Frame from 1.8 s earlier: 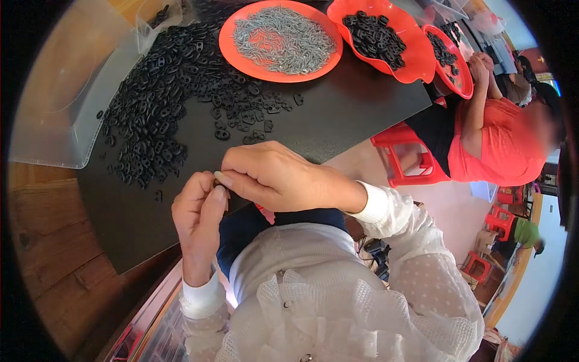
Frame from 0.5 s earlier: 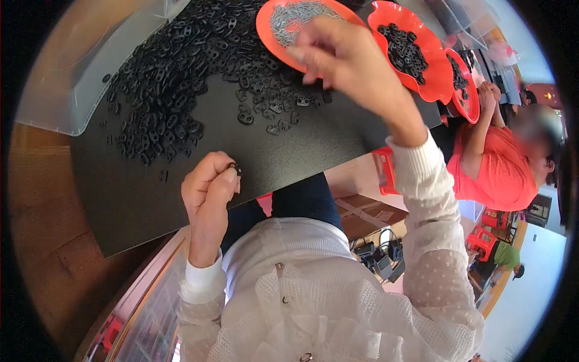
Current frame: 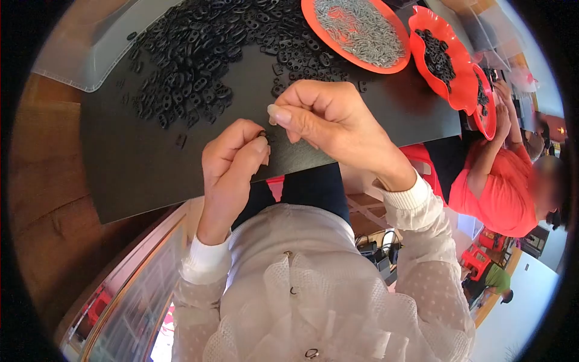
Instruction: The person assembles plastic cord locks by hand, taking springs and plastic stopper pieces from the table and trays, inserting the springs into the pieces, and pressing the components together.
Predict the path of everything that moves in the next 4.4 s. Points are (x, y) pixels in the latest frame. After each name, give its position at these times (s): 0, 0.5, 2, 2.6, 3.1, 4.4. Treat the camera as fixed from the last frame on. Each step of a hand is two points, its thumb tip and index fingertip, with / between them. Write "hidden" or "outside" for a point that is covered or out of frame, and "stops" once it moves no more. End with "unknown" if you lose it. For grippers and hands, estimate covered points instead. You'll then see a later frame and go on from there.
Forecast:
black plastic cord lock plunger: (263, 136) (268, 139) (266, 149) (274, 144) (272, 149) (263, 144)
small metal spring: (271, 120) (266, 134) hidden hidden hidden (271, 137)
left hand: (257, 140)/(265, 140) (259, 144)/(270, 140) (256, 142)/(264, 149) (269, 143)/(276, 147) (265, 147)/(271, 152) (255, 143)/(262, 151)
right hand: (276, 113)/(281, 123) (270, 127)/(277, 135) (270, 141)/(277, 135) (283, 139)/(296, 130) (274, 148)/(287, 141) (258, 58)/(252, 45)

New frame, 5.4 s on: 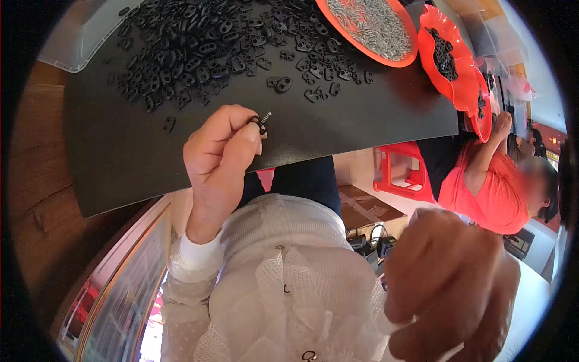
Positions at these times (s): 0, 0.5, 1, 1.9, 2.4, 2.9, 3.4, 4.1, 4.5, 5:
black plastic cord lock plunger: (258, 125) (257, 124) (254, 126) (253, 123) (260, 132) (263, 134) (267, 132) (264, 124) (261, 126) (268, 142)
black oval cord lock housing: (283, 85) (283, 85) (282, 87) (295, 80) (294, 103) (289, 117) (282, 123) (273, 119) (267, 118) (270, 135)
left hand: (248, 129)/(260, 125) (246, 127)/(255, 122) (245, 127)/(256, 126) (244, 127)/(255, 128) (249, 131)/(260, 132) (253, 133)/(263, 142) (259, 133)/(264, 143) (257, 127)/(268, 133) (254, 127)/(268, 127) (249, 120)/(261, 142)
right hand: outside (351, 141)/(345, 118) (293, 97)/(289, 75) (299, 74)/(298, 88) (293, 96)/(289, 107) (286, 109)/(295, 125) (274, 120)/(293, 129) (270, 116)/(288, 118) (261, 127)/(286, 114) (266, 166)/(296, 132)

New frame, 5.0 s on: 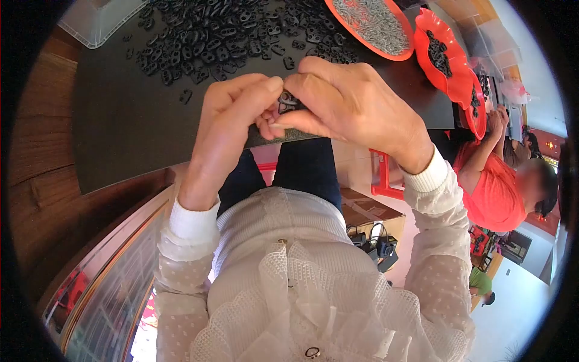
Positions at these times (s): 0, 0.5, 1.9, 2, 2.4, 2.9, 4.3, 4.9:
black plastic cord lock plunger: (287, 105) (291, 115) (299, 110) (296, 107) (293, 105) (294, 109) (291, 128) (294, 121)
black oval cord lock housing: (289, 100) (292, 111) (300, 107) (296, 104) (291, 103) (292, 108) (292, 126) (296, 119)
left hand: (271, 85)/(280, 106) (276, 104)/(268, 125) (284, 104)/(277, 125) (280, 103)/(277, 123) (275, 103)/(276, 122) (281, 109)/(273, 130) (275, 117)/(258, 135) (276, 112)/(263, 133)
right hand: (285, 126)/(313, 96) (282, 134)/(310, 103) (301, 124)/(314, 104) (303, 122)/(310, 112) (310, 111)/(304, 113) (311, 110)/(307, 117) (287, 146)/(308, 125) (301, 134)/(308, 118)

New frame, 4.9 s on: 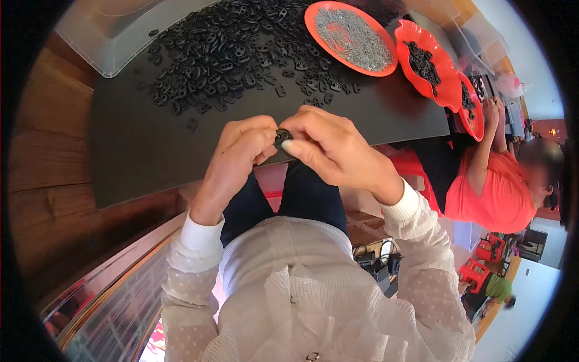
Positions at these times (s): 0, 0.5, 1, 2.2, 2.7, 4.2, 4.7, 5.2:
black plastic cord lock plunger: hidden hidden hidden hidden hidden (279, 109) (294, 99) (280, 111)
black oval cord lock housing: hidden hidden hidden (249, 80) (235, 87) hidden hidden hidden
left hand: (267, 133)/(257, 152) (267, 124)/(269, 148) (273, 126)/(268, 146) (275, 135)/(267, 151) (274, 133)/(267, 151) (272, 110)/(279, 128) (267, 103)/(278, 102) (275, 103)/(280, 122)
right hand: (287, 149)/(294, 136) (294, 69)/(306, 88) outside (276, 73)/(274, 62) (244, 89)/(247, 79) (288, 98)/(295, 111) (300, 91)/(300, 105) (285, 109)/(289, 103)

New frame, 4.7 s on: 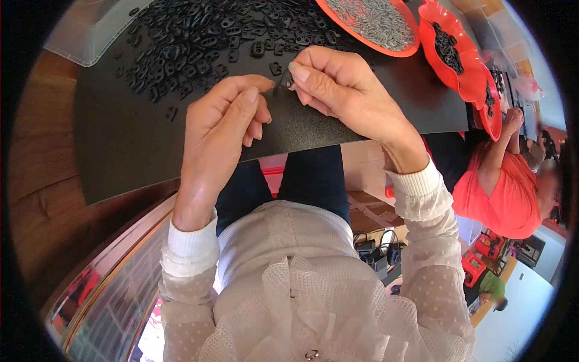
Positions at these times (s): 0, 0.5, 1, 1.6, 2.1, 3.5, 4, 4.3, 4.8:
black plastic cord lock plunger: (289, 81) (269, 98) (264, 109) (277, 107) (287, 105) (278, 111) (276, 105) stops
left hand: (253, 88)/(270, 84) (262, 89)/(270, 111) (254, 102)/(264, 127) (271, 116)/(279, 145) (280, 111)/(284, 117) (271, 112)/(272, 124) (268, 105)/(277, 114) unknown
right hand: (297, 72)/(297, 89) (274, 96)/(282, 88) (273, 108)/(287, 107) (286, 136)/(304, 126) (315, 120)/(326, 108) outside/(377, 11) (376, 7)/(375, 18) (369, 8)/(376, 9) (372, 0)/(381, 8)

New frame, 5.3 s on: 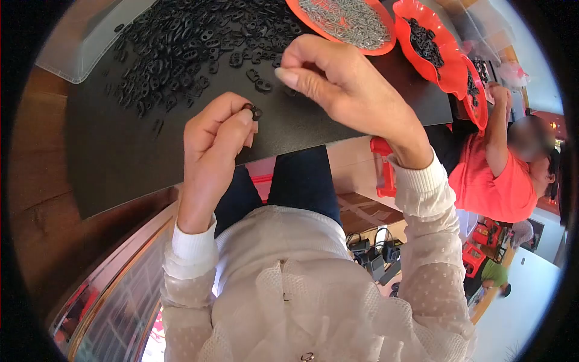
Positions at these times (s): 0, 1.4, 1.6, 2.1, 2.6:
black plastic cord lock plunger: (252, 111) (258, 120) stops
left hand: (245, 114)/(254, 117) (242, 117)/(257, 122) (245, 117)/(256, 123) (243, 122)/(250, 136) (242, 119)/(246, 135)
right hand: (286, 79)/(295, 73) (237, 102)/(263, 118) (239, 104)/(269, 116) (252, 115)/(276, 129) (248, 113)/(265, 116)

